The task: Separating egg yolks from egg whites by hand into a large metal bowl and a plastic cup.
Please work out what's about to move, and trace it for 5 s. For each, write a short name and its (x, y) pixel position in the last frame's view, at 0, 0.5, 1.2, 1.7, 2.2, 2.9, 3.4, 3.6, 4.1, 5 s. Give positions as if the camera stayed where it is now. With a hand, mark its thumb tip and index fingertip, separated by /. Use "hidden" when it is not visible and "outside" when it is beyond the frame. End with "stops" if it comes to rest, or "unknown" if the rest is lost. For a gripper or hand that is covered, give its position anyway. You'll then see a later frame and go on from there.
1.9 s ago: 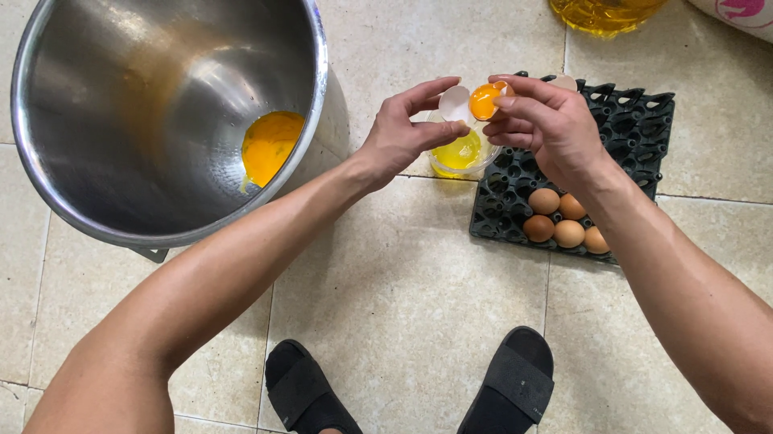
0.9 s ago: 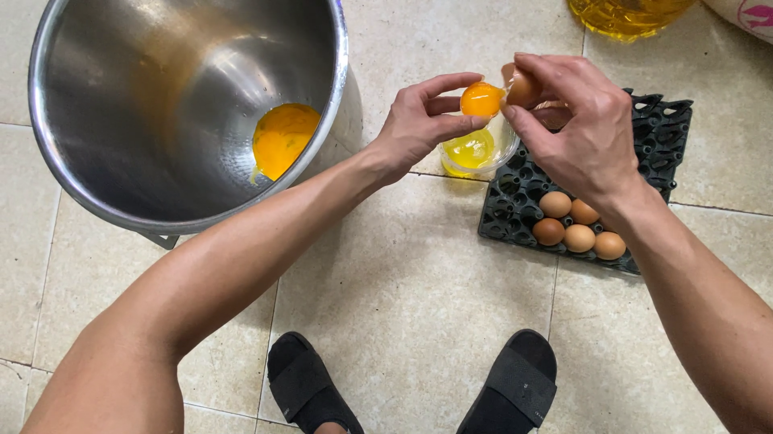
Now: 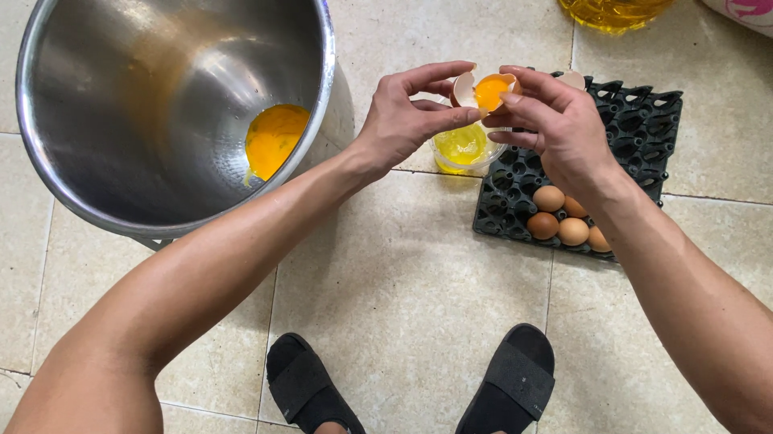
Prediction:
brown eggshell half: (465, 92) (457, 93) (470, 95) (474, 94) (468, 78) (464, 89) (473, 93) (472, 92) (469, 75) (469, 85)
brown eggshell half: (496, 93) (502, 89) (509, 76) (520, 77) (496, 92) (503, 84) (520, 68) (525, 71) (497, 89) (503, 72)
right hand: (512, 95)/(501, 72) (517, 89)/(507, 66) (497, 97)/(510, 48) (509, 93)/(526, 46) (513, 93)/(499, 71) (502, 95)/(504, 59) (504, 96)/(513, 50) (513, 96)/(523, 53) (515, 92)/(505, 67) (492, 92)/(508, 43)

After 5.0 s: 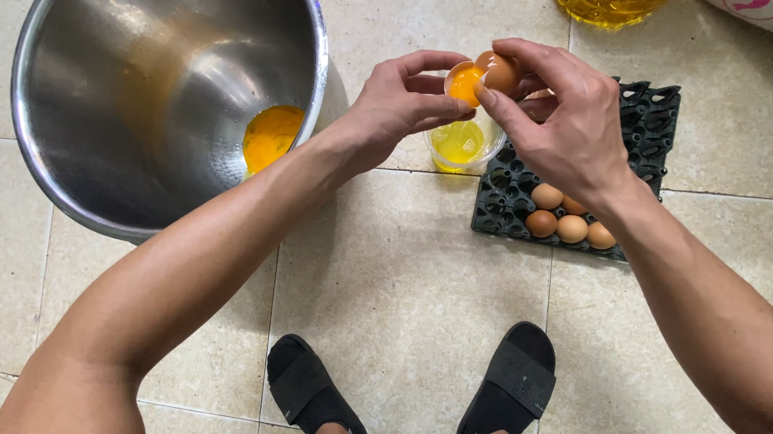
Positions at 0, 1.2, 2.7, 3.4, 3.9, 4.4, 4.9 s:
brown eggshell half: (464, 86) (252, 29) (579, 106) (574, 80) (570, 87) stops
brown eggshell half: (498, 72) (494, 107) (622, 98) (580, 137) stops
brown egg and its shell: hidden hidden (606, 174) (600, 167) (584, 104) (257, 96) (257, 60)
left hand: (462, 106)/(466, 61) (252, 54)/outside (589, 128)/(570, 125) (578, 122)/(556, 100) (402, 62)/(403, 66) (249, 64)/(268, 50) (289, 110)/(286, 28)
right hand: (486, 92)/(501, 43) (503, 110)/(494, 88) (623, 103)/(621, 86) (580, 162)/(591, 150) (586, 109)/(575, 96) (319, 123)/(292, 64) (334, 82)/(324, 9)

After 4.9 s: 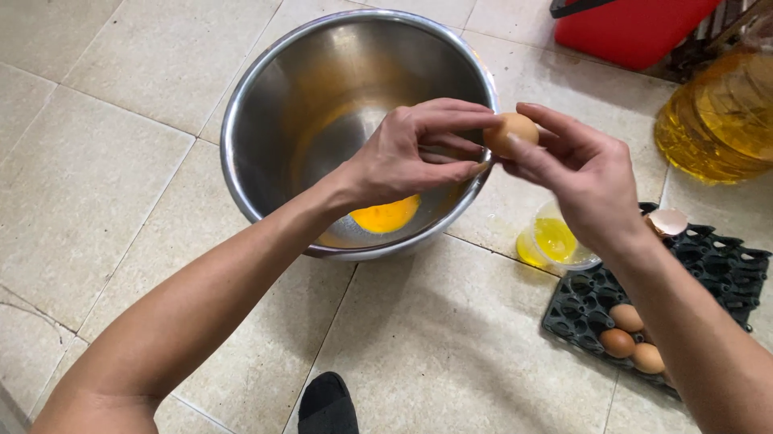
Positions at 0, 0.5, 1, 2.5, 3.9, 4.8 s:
brown egg and its shell: (511, 135) (615, 171) (602, 202) (592, 206) (606, 199) (618, 192)
smaller brown eggshell half: hidden hidden hidden (579, 179) (552, 188) (566, 193)
left hand: (477, 167)/(497, 115) (606, 185)/(613, 148) (596, 209)/(592, 186) (589, 167)/(579, 174) (544, 188)/(552, 167) (559, 192)/(565, 178)
right hand: (510, 157)/(518, 109) (601, 189)/(604, 152) (601, 209)/(587, 193) (596, 217)/(580, 191) (608, 211)/(592, 185) (596, 204)/(608, 175)

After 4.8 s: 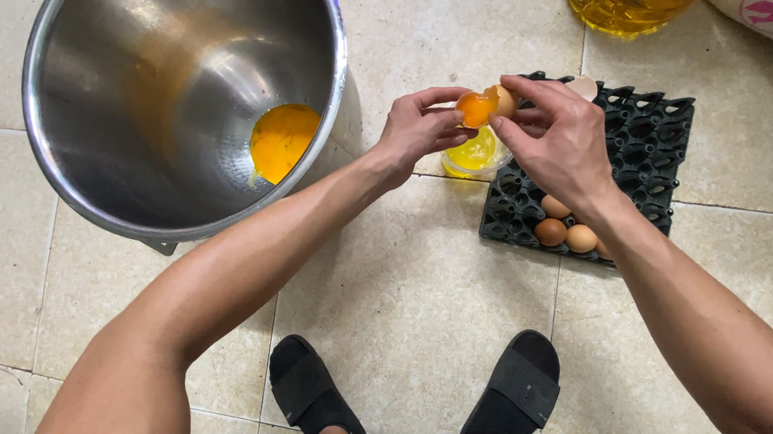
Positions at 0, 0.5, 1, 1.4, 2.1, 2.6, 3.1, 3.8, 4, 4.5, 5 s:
brown egg and its shell: (501, 102) (510, 96) (503, 104) (500, 109) (509, 97) (525, 91) (521, 101) (508, 118) (500, 128) (473, 151) (503, 141)
smaller brown eggshell half: (472, 110) (470, 109) (473, 105) (475, 100) (474, 98) (482, 101) (477, 97) (486, 82) (486, 83) (484, 84) (460, 48)
left hand: (462, 111)/(470, 92) (457, 110)/(467, 91) (461, 107)/(469, 88) (477, 109)/(476, 84) (471, 111)/(472, 87) (471, 103)/(478, 83) (463, 99)/(471, 77) (469, 79)/(487, 62) (475, 79)/(494, 67) (471, 78)/(489, 68) (433, 45)/(456, 28)
right hand: (495, 119)/(503, 78) (502, 118)/(502, 75) (503, 120)/(511, 84) (510, 119)/(507, 93) (519, 108)/(516, 79) (510, 113)/(526, 77) (510, 117)/(525, 81) (503, 131)/(519, 87) (495, 138)/(523, 70) (481, 163)/(533, 63) (503, 154)/(517, 89)

